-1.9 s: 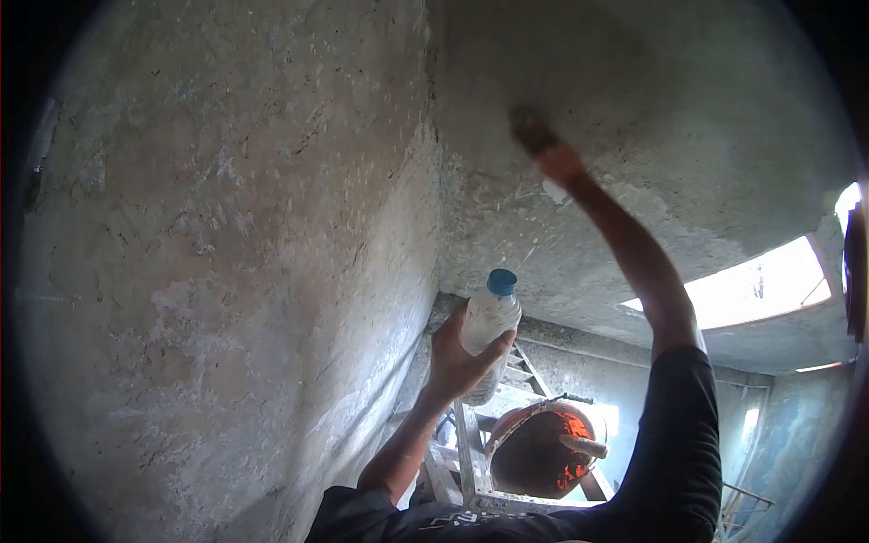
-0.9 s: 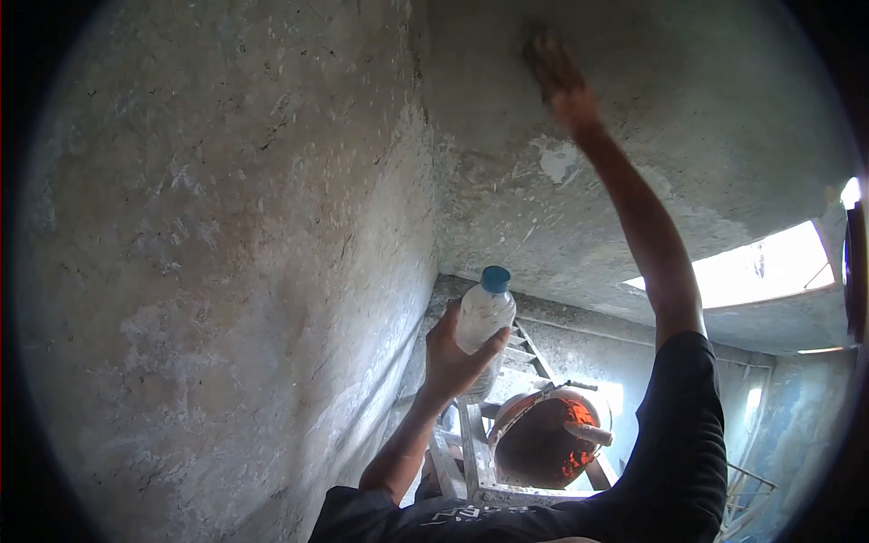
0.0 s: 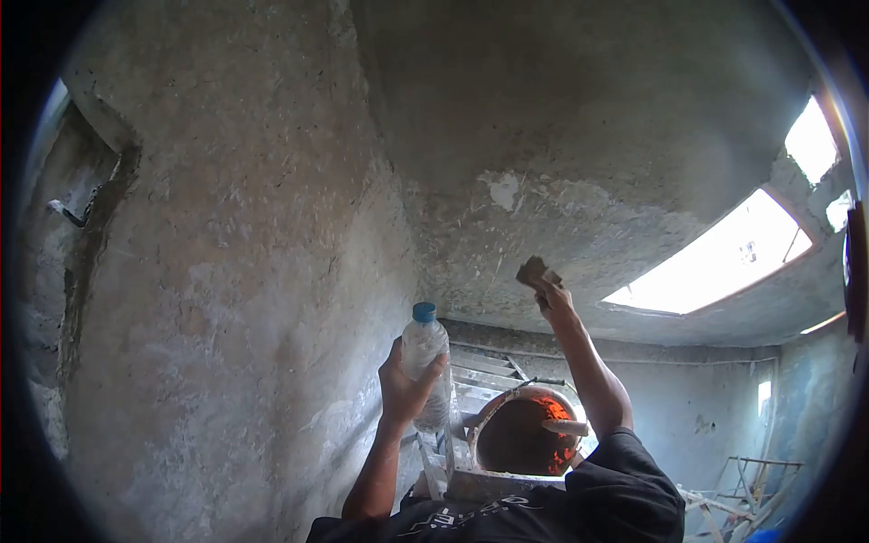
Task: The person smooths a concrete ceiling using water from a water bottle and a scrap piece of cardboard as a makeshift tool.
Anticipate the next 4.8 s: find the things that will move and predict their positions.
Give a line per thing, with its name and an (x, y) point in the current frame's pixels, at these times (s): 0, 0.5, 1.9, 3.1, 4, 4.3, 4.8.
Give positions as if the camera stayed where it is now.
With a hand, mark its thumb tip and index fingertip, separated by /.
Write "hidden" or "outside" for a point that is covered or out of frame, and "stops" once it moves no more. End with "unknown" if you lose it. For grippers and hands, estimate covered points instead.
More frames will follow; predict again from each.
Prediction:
clear plastic water bottle with blue cap: (426, 364) (422, 365) (422, 377) (415, 387) (403, 379) (413, 379) (417, 361)
brown cardboard scrap: (539, 277) (488, 42) (484, 127) (506, 208) (472, 98) (506, 189) (474, 132)
left hand: (443, 356)/(425, 341) (437, 358)/(419, 343) (440, 371)/(420, 354) (432, 383)/(415, 364) (420, 374)/(405, 358) (428, 374)/(414, 357) (432, 357)/(417, 339)
right hand: (532, 279)/(537, 272) (480, 69)/(473, 44) (486, 138)/(471, 127) (502, 196)/(502, 192) (484, 89)/(475, 86) (517, 192)/(513, 191) (473, 145)/(459, 110)

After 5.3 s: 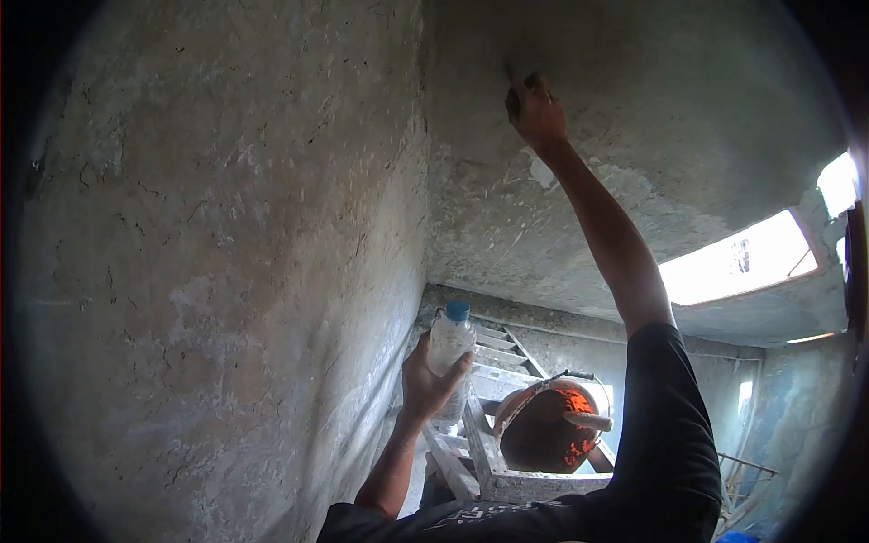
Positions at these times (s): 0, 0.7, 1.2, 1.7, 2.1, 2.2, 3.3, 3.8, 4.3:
clear plastic water bottle with blue cap: (451, 361) (457, 363) (466, 378) (507, 423) (515, 421) (514, 418) (486, 402) (470, 391) (469, 374)
brown cardboard scrap: (517, 86) (532, 95) (559, 313) (563, 355) (565, 353) (564, 351) (692, 297) (639, 405) (642, 336)
left hand: (470, 356)/(450, 336) (477, 360)/(456, 338) (489, 373)/(462, 340) (556, 396)/(537, 370) (565, 401)/(542, 396) (564, 399)/(542, 395) (521, 380)/(500, 353) (490, 370)/(476, 347) (490, 354)/(478, 328)
right hand: (511, 97)/(509, 61) (523, 93)/(524, 78) (537, 305)/(545, 312) (565, 329)/(561, 337) (566, 340)/(557, 335) (566, 336)/(558, 332) (686, 316)/(677, 291) (639, 401)/(637, 400) (628, 330)/(632, 332)

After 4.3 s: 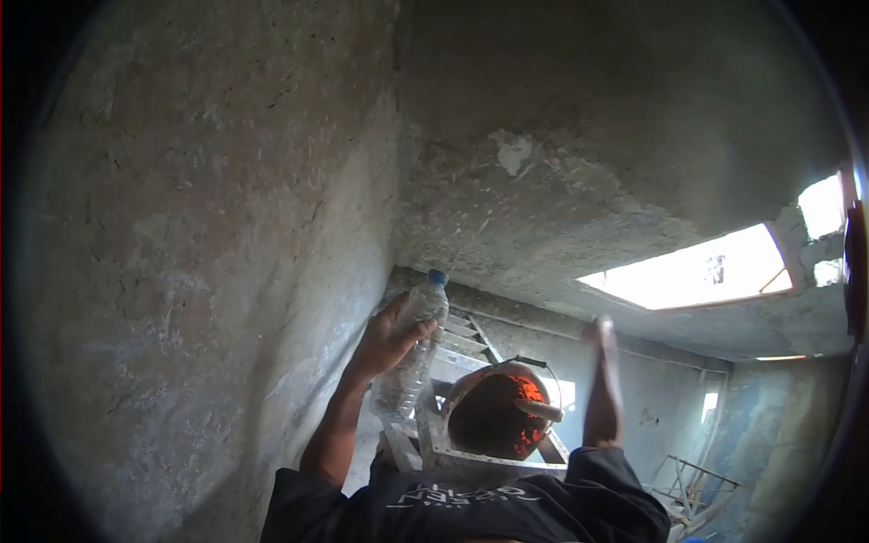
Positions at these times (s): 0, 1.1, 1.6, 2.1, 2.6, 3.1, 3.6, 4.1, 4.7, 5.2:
brown cardboard scrap: (600, 331) (586, 389) (553, 210) (518, 42) (511, 16) (517, 2) (520, 62) (525, 116) (542, 107) (516, 119)
left hand: (432, 326)/(424, 301) (424, 335)/(416, 314) (439, 328)/(430, 303) (418, 330)/(405, 304) (427, 331)/(415, 304) (425, 331)/(413, 305) (428, 333)/(416, 305) (430, 331)/(417, 304) (440, 333)/(430, 306) (446, 332)/(435, 304)
right hand: (587, 323)/(591, 326) (580, 386)/(581, 389) (569, 206)/(554, 191) (515, 63)/(503, 34) (516, 41)/(500, 13) (519, 28)/outside (528, 85)/(509, 60) (528, 122)/(514, 102) (547, 112)/(537, 86) (525, 123)/(507, 101)

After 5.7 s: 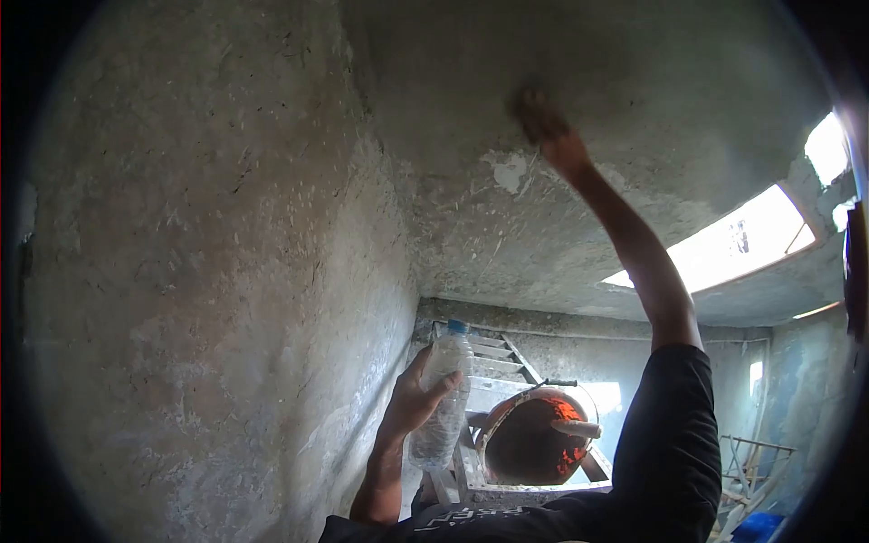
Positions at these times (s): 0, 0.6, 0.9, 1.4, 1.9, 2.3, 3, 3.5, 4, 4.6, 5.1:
clear plastic water bottle with blue cap: (443, 394) (449, 391) (456, 398) (513, 437) (470, 476) (489, 442) (431, 425) (430, 417) (440, 415) (427, 413) (427, 399)
brown cardboard scrap: (531, 111) (520, 117) (500, 285) (551, 355) (622, 418) (635, 391) (562, 38) (581, 45) (591, 53) (590, 104) (563, 104)
left hand: (458, 374)/(446, 347) (465, 373)/(452, 347) (470, 372)/(463, 354) (553, 398)/(551, 409) (484, 443)/(466, 417) (492, 427)/(472, 406) (448, 421)/(413, 401) (448, 411)/(414, 393) (460, 411)/(425, 390) (447, 409)/(414, 392) (448, 396)/(415, 378)
right hand: (536, 130)/(521, 109) (530, 139)/(510, 111) (507, 281)/(494, 271) (555, 345)/(546, 338) (625, 397)/(621, 395) (625, 384)/(623, 375) (561, 60)/(548, 30) (577, 68)/(566, 35) (578, 82)/(574, 41) (579, 119)/(581, 87) (554, 122)/(542, 96)

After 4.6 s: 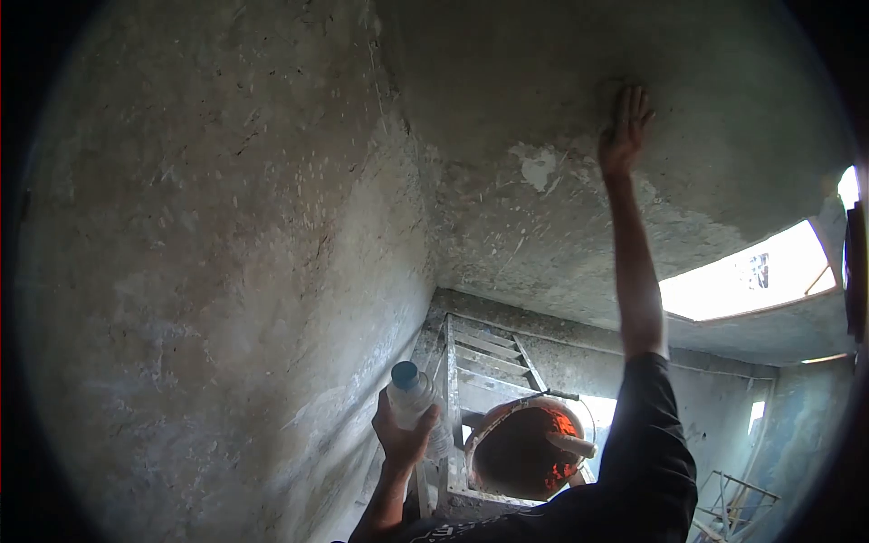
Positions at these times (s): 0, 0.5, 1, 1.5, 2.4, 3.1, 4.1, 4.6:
clear plastic water bottle with blue cap: (417, 407) (418, 394) (437, 387) (438, 391) (468, 387) (513, 450) (472, 457) (456, 472)
brown cardboard scrap: (627, 105) (599, 101) (569, 90) (555, 111) (573, 145) (573, 369) (616, 477) (556, 454)
left hand: (438, 407)/(406, 384) (440, 394)/(409, 370) (458, 392)/(427, 365) (459, 393)/(429, 366) (490, 388)/(464, 360) (564, 426)/(552, 409) (492, 461)/(463, 424) (475, 472)/(449, 456)
right hand: (615, 120)/(620, 86) (589, 120)/(578, 90) (578, 113)/(571, 78) (563, 128)/(566, 89) (576, 159)/(566, 132) (575, 365)/(568, 353) (612, 475)/(615, 467) (549, 462)/(545, 448)

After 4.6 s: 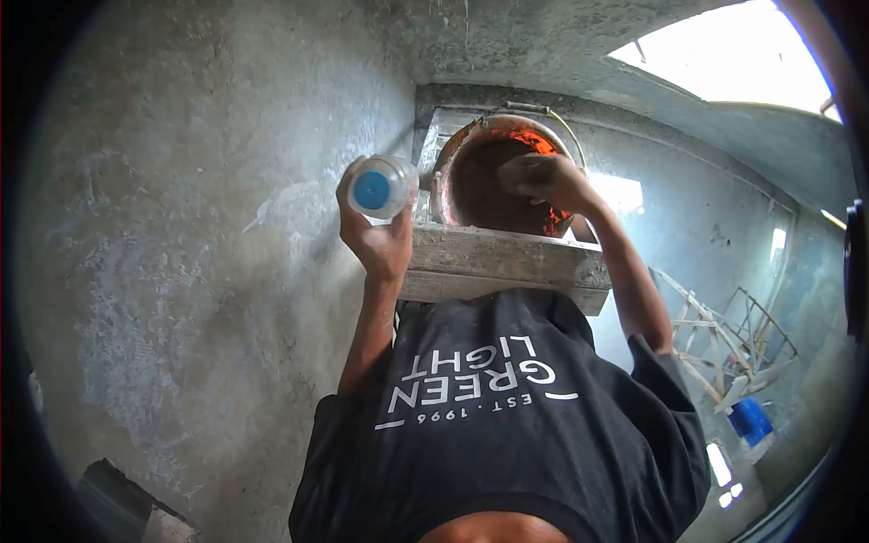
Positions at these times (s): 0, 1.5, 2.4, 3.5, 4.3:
clear plastic water bottle with blue cap: (382, 187) (410, 197) (402, 168) (343, 128) (351, 118)
brown cardboard scrap: (531, 174) (491, 198) (498, 67) hidden hidden
left hand: (409, 185)/(364, 165) (429, 196)/(387, 172) (425, 169)/(380, 143) (369, 124)/(322, 109) (375, 115)/(330, 98)
right hand: (523, 183)/(518, 170) (483, 203)/(481, 198) (496, 69)/(484, 56) unknown

